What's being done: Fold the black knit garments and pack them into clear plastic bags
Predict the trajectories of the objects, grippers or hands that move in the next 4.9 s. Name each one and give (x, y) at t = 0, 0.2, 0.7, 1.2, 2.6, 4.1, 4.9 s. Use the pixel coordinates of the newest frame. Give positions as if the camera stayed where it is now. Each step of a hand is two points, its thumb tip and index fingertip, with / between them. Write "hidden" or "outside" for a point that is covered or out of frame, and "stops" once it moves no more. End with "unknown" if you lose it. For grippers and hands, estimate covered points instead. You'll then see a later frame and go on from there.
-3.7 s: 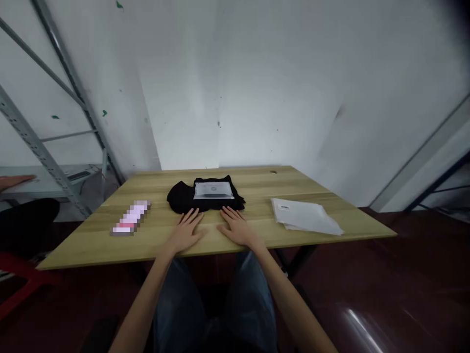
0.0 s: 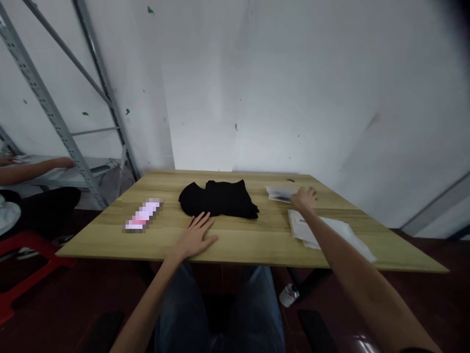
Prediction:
stack of black knit garments: (218, 200) (218, 200) (221, 213) (219, 213) (225, 218) stops
black knit garment: (220, 198) (220, 198) (220, 211) (220, 211) (226, 213) (222, 221) (222, 221)
left hand: (217, 237)/(215, 219) (217, 236)/(215, 219) (213, 247)/(213, 230) (209, 229)/(211, 215) (211, 219)/(216, 215) (181, 227)/(185, 226) (181, 223)/(183, 225)
right hand: (286, 189)/(290, 187) (249, 202)/(250, 193) (250, 238)/(250, 223) (248, 232)/(247, 219) (267, 221)/(258, 221) (266, 238)/(260, 235) (270, 234)/(266, 234)

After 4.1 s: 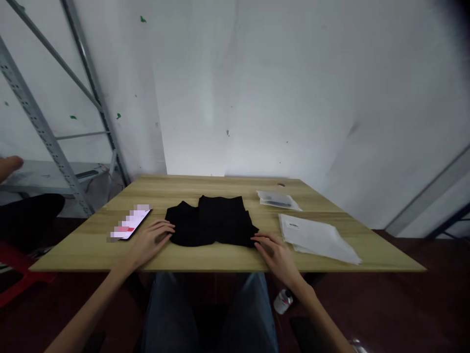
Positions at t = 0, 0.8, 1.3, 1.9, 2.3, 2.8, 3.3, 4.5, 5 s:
black knit garment: (212, 227) (213, 227) (212, 220) (214, 217) (211, 215) (208, 210) (217, 207) (220, 211) (216, 210)
left hand: (171, 234)/(175, 233) (171, 230)/(173, 231) (179, 214)/(174, 215) (185, 218)/(178, 220) (179, 210)/(170, 207) (176, 203)/(174, 203) (217, 196)/(215, 195) (205, 211)/(199, 214) (206, 210)/(199, 207)
right hand: (257, 243)/(251, 240) (260, 238)/(257, 239) (251, 214)/(249, 217) (250, 216)/(251, 219) (232, 210)/(231, 199) (187, 227)/(202, 210) (183, 232)/(201, 218) (226, 220)/(222, 211) (221, 223)/(217, 213)

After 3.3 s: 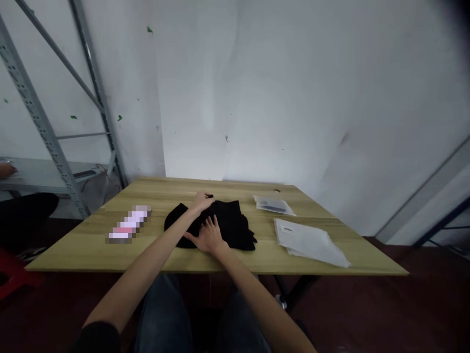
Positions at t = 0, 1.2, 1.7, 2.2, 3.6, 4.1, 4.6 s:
clear plastic bag with label: (308, 239) (308, 239) (308, 239) (308, 239) (308, 239) (305, 238) (268, 232)
left hand: (215, 200)/(214, 198) (203, 214)/(197, 217) (204, 213)/(197, 210) (198, 202)/(191, 197) (209, 230)/(207, 227) (208, 233)/(206, 227) (208, 230)/(207, 219)
right hand: (182, 234)/(199, 220) (224, 223)/(220, 214) (218, 226)/(215, 216) (211, 218)/(207, 209) (238, 222)/(236, 215) (279, 243)/(276, 239) (250, 228)/(246, 225)

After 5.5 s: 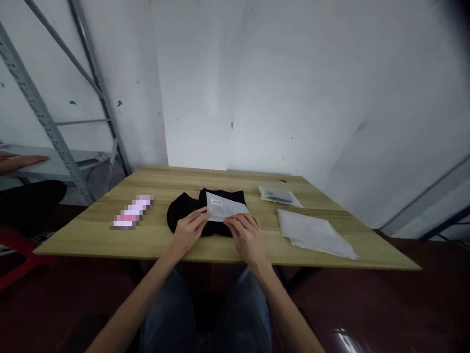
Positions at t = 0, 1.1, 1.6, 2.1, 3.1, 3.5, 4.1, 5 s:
clear plastic bag with label: (225, 208) (222, 208) (219, 206) (220, 203) (216, 193) (215, 188) (204, 190) (203, 192)
left hand: (205, 218)/(212, 216) (213, 225)/(207, 223) (208, 220)/(209, 222) (207, 213)/(208, 212) (206, 202)/(208, 203) (203, 206)/(212, 204) (196, 203)/(202, 192) (196, 206)/(203, 193)
right hand: (229, 221)/(227, 220) (237, 219)/(239, 207) (230, 219)/(226, 217) (217, 211)/(213, 211) (217, 196)/(213, 196) (211, 197)/(208, 193) (219, 203)/(216, 199) (221, 207)/(227, 199)

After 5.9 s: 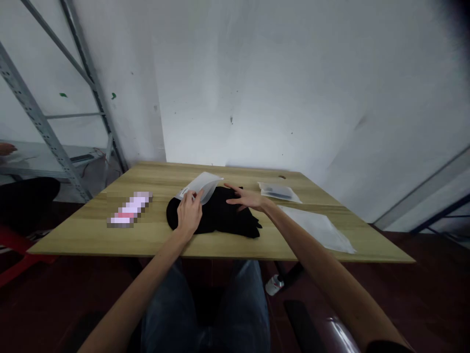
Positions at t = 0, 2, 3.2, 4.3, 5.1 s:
black knit garment: (226, 196) (214, 193) (214, 193) (222, 209) (224, 209)
clear plastic bag with label: (202, 187) (209, 191) (216, 192) (223, 205) (225, 206)
left hand: (196, 202)/(203, 190) (205, 212)/(221, 197) (208, 209)/(216, 200) stops
right hand: (226, 202)/(224, 186) (215, 197)/(216, 190) (223, 197)/(224, 190) (231, 211)/(228, 206) (235, 218)/(232, 207)

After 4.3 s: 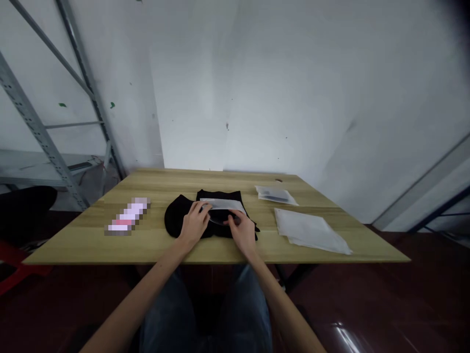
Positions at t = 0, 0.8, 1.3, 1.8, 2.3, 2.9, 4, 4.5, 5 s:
left hand: (206, 211)/(213, 206) (207, 211)/(213, 206) (213, 221)/(220, 217) (237, 225)/(241, 216) (237, 222)/(242, 222) (213, 219)/(216, 220) (216, 209)/(219, 201) (216, 209)/(211, 199) (198, 204)/(196, 203)
right hand: (229, 214)/(226, 210) (232, 221)/(229, 210) (248, 226)/(241, 221) (244, 221)/(240, 216) (246, 221)/(245, 223) (254, 220)/(249, 220) (220, 212)/(221, 202) (220, 211)/(221, 203) (243, 211)/(243, 208)

